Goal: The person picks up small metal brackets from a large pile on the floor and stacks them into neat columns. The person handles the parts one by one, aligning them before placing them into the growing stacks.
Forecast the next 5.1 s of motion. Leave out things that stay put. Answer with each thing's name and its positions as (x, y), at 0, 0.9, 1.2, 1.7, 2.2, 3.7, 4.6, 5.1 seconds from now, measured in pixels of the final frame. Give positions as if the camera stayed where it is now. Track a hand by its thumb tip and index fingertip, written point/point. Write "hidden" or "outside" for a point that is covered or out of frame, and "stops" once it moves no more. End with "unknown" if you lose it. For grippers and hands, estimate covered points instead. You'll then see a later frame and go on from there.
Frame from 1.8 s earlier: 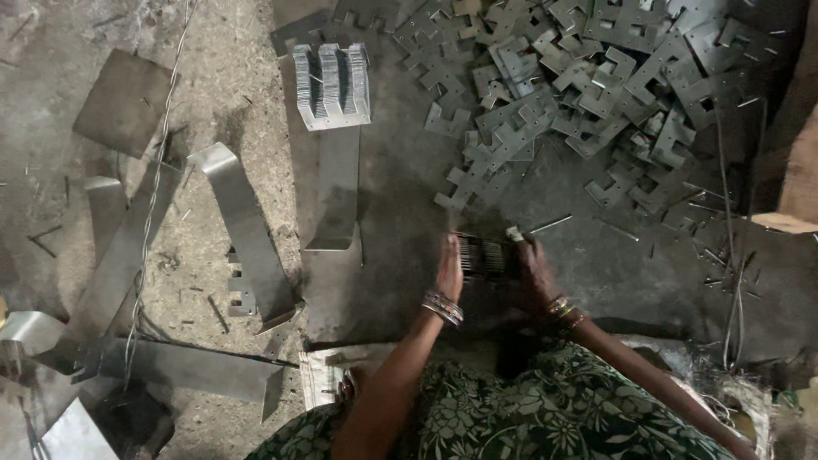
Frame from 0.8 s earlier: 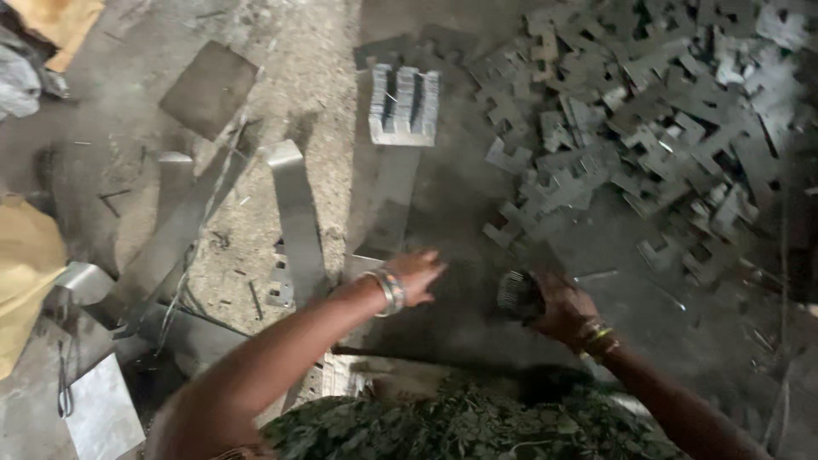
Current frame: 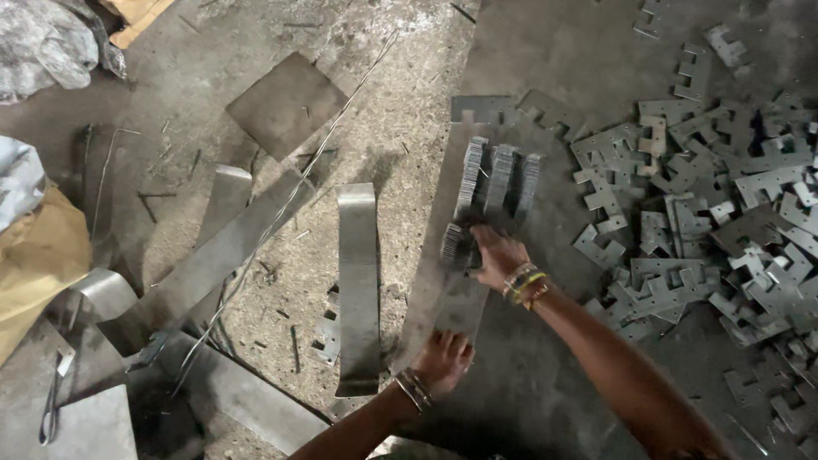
small bundle of E-shaped metal plates: (470, 247) (477, 250) (485, 255) stops
long thin metal rod: hidden hidden hidden hidden hidden (757, 278) (600, 206) (735, 330)
left hand: (466, 365)/(468, 345) (460, 352)/(456, 328) (443, 227)/(441, 211) (445, 191)/(449, 181) (467, 166)/(468, 159) (468, 450)/(483, 398) (501, 414)/(503, 404) (494, 404)/(504, 399)
right hand: (473, 274)/(477, 225) (479, 281)/(509, 224) (487, 274)/(544, 231) (508, 239)/(549, 208) (506, 230)/(524, 181) (703, 301)/(726, 278) (582, 233)/(583, 210) (782, 407)/(781, 389)

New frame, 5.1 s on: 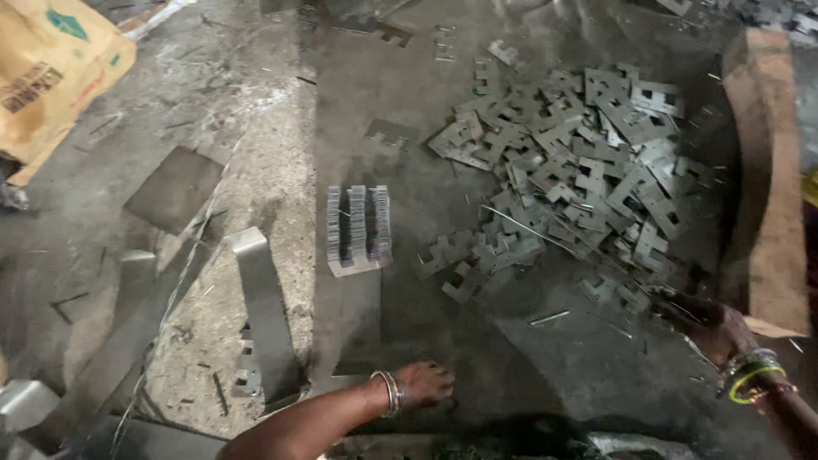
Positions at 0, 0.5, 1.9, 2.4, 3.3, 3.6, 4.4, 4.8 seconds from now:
long thin metal rod: (575, 253) (450, 150) (630, 206) (624, 284) (678, 385) (705, 262) (633, 342) (676, 399)
left hand: (442, 399)/(450, 391) (434, 403)/(447, 389) (425, 407)/(432, 381) (473, 378)/(475, 362) (515, 418)/(520, 401) (503, 401)/(504, 386) (491, 402)/(494, 384) (502, 394)/(502, 376)
right hand: (654, 307)/(652, 293) (476, 202)/(484, 189) (626, 272)/(626, 252) (638, 389)/(647, 357) (701, 435)/(709, 404) (696, 338)/(714, 329) (580, 380)/(619, 354) (642, 457)/(675, 427)

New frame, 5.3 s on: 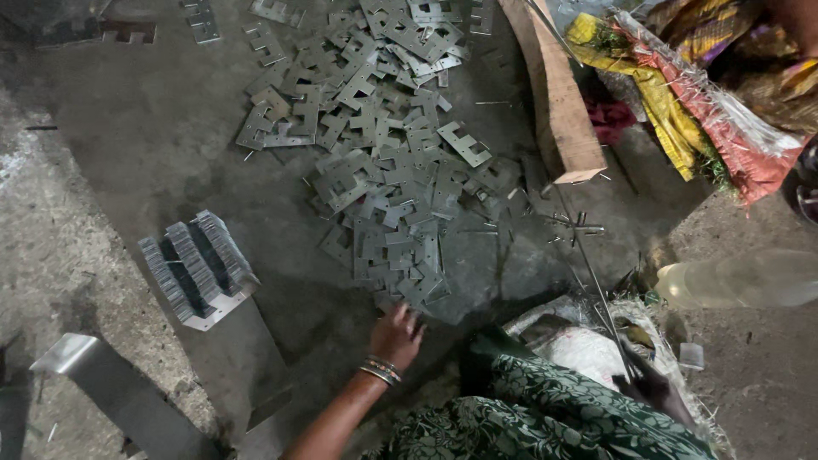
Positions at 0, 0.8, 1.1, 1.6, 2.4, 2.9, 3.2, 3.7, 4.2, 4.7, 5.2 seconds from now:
long thin metal rod: (593, 279) (451, 188) (450, 251) (533, 183) (516, 186) stops
gathered bunch of E-shaped metal plates: hidden hidden hidden (349, 237) (334, 256) (369, 276) (371, 284) (385, 286) (384, 271) (383, 281) (386, 281)
left hand: (424, 328)/(415, 317) (407, 337)/(398, 315) (404, 319)/(390, 306) (371, 262)/(361, 249) (338, 256)/(326, 245) (349, 265)/(362, 257) (355, 276)/(372, 267) (364, 272)/(381, 268) (345, 272)/(369, 255) (348, 272)/(385, 259) (353, 263)/(390, 257)
right hand: (612, 374)/(620, 337) (474, 246)/(476, 208) (495, 312)/(489, 280) (548, 266)/(557, 233) (408, 219)/(409, 185) (411, 223)/(407, 179) (424, 215)/(411, 181) (408, 220)/(405, 191) (430, 237)/(422, 213) (436, 206)/(431, 189) (432, 221)/(421, 208)

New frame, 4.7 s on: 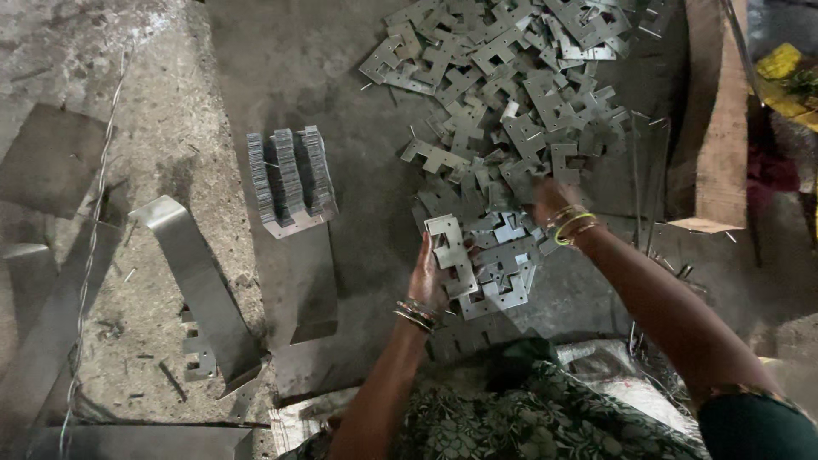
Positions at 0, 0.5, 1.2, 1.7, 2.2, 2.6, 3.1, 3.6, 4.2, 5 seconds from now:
gathered bunch of E-shaped metal plates: (451, 256) (455, 257) (459, 263) (462, 271) (471, 265) (464, 256) (472, 260) (465, 276) (457, 274) (458, 270)
left hand: (423, 234)/(459, 234) (431, 227)/(465, 234) (423, 231)/(455, 233) (447, 241)/(466, 243) (485, 263)/(479, 259) (486, 257)/(471, 246) (486, 262)/(468, 245) (445, 263)/(448, 254) (425, 255)/(437, 252) (428, 244)/(464, 247)
right hand: (529, 201)/(531, 182) (524, 215)/(519, 197) (548, 215)/(535, 200) (544, 236)/(535, 230) (504, 302)/(494, 298) (509, 283)/(503, 280) (554, 263)/(545, 246) (513, 260)/(511, 241) (560, 208)/(564, 193) (550, 229)/(537, 212)

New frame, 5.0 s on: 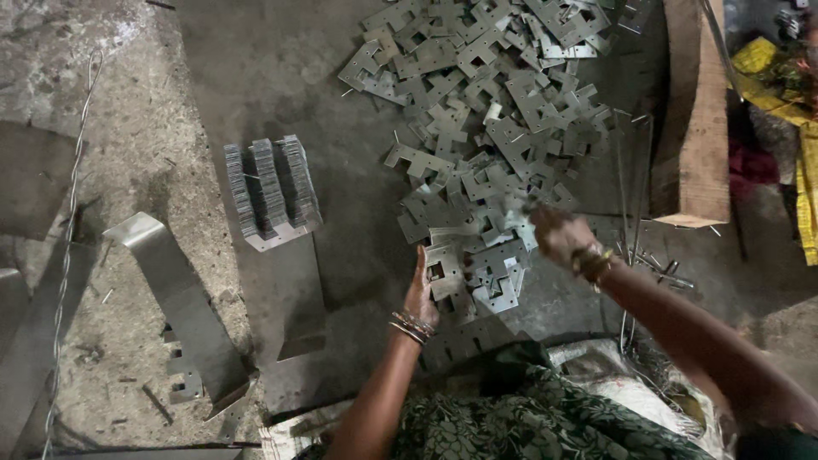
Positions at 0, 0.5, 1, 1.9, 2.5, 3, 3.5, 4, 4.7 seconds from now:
gathered bunch of E-shaped metal plates: (447, 273) (438, 278) (431, 278) (418, 284) (422, 277) (431, 278) (423, 288) (418, 286) (430, 280)
left hand: (416, 249)/(452, 250) (399, 262)/(419, 259) (396, 254)/(425, 257) (381, 262)/(397, 252) (384, 262)/(394, 248) (388, 260)/(409, 251) (378, 273)/(405, 264) (386, 272)/(411, 262) (402, 266)/(411, 260)
right hand: (537, 229)/(524, 212) (498, 269)/(492, 253) (465, 236)/(448, 220) (516, 206)/(491, 178) (503, 231)/(511, 220) (503, 251)/(504, 228) (466, 213)/(467, 194) (486, 204)/(496, 197) (495, 229)/(510, 213)

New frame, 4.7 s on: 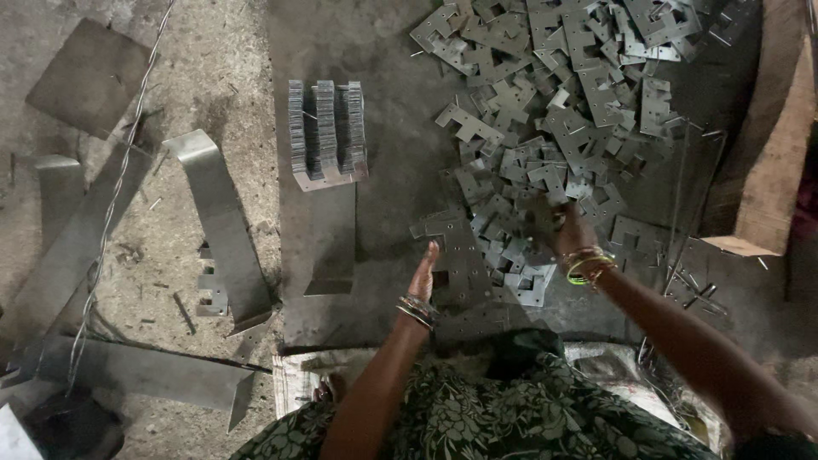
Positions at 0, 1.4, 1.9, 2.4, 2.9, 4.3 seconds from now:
gathered bunch of E-shaped metal plates: (456, 259) (466, 270) (471, 258) (466, 265) (445, 255) (367, 194)
left hand: (433, 239)/(440, 237) (448, 241)/(459, 241) (456, 251)/(473, 248) (437, 245)/(461, 248) (415, 232)/(427, 225) (348, 221)/(344, 188)
right hand: (533, 221)/(551, 209) (575, 242)/(562, 225) (520, 258)/(532, 228) (527, 246)/(526, 226) (509, 305)/(503, 288) (374, 216)/(371, 182)

